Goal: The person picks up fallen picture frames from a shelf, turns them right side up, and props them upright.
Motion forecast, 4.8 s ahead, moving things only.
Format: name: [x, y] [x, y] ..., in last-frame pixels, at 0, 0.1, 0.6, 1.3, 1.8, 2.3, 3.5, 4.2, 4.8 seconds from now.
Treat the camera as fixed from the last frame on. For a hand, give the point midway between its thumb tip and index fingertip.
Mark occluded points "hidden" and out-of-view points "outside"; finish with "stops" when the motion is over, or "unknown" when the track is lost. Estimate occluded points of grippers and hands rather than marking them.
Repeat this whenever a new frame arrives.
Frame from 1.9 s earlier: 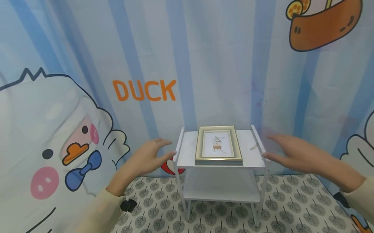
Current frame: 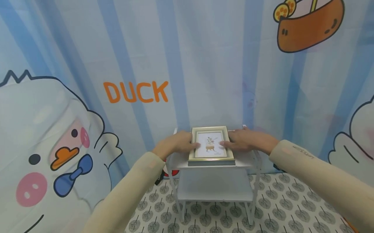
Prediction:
gold picture frame with plant print: [211, 145] [211, 145] [211, 145] [209, 140] [210, 137] [210, 133] [210, 129] stops
left hand: [194, 144] [193, 144] [193, 141] [193, 134] [193, 127] [192, 123] [187, 120] [189, 126] [190, 127]
right hand: [220, 136] [220, 136] [220, 136] [220, 132] [219, 132] [223, 123] [226, 117] [228, 120] [226, 115]

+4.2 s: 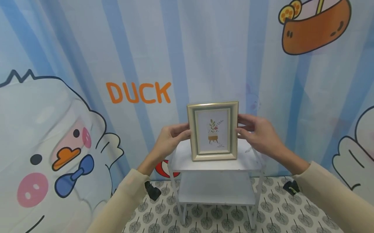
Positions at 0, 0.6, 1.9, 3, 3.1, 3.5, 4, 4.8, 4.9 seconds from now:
gold picture frame with plant print: [213, 131] [213, 130] [217, 130] [222, 130] [222, 130] [224, 130] stops
left hand: [192, 127] [193, 128] [210, 134] [222, 135] [222, 134] [224, 135] [225, 134] [221, 133] [219, 132]
right hand: [231, 122] [230, 117] [222, 112] [218, 112] [219, 111] [223, 97] [213, 100] [213, 104] [213, 104]

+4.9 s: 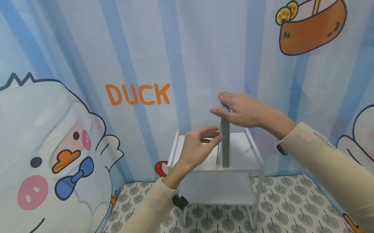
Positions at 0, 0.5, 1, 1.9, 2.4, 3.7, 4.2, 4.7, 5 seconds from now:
gold picture frame with plant print: [226, 131] [226, 131] [225, 131] [219, 131] [215, 132] [213, 132] stops
left hand: [218, 132] [217, 140] [217, 142] [203, 141] [199, 142] [197, 142] [196, 141] [206, 144] [213, 142]

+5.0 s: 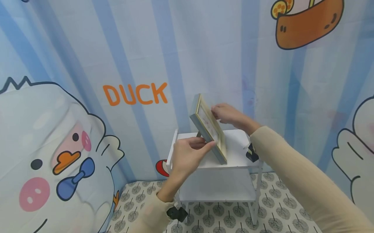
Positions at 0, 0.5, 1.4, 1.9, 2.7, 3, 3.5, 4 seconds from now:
left hand: [211, 140] [210, 138] [199, 136] [192, 135] [188, 131] stops
right hand: [208, 113] [211, 114] [214, 117] [218, 120] [225, 123] [225, 126] stops

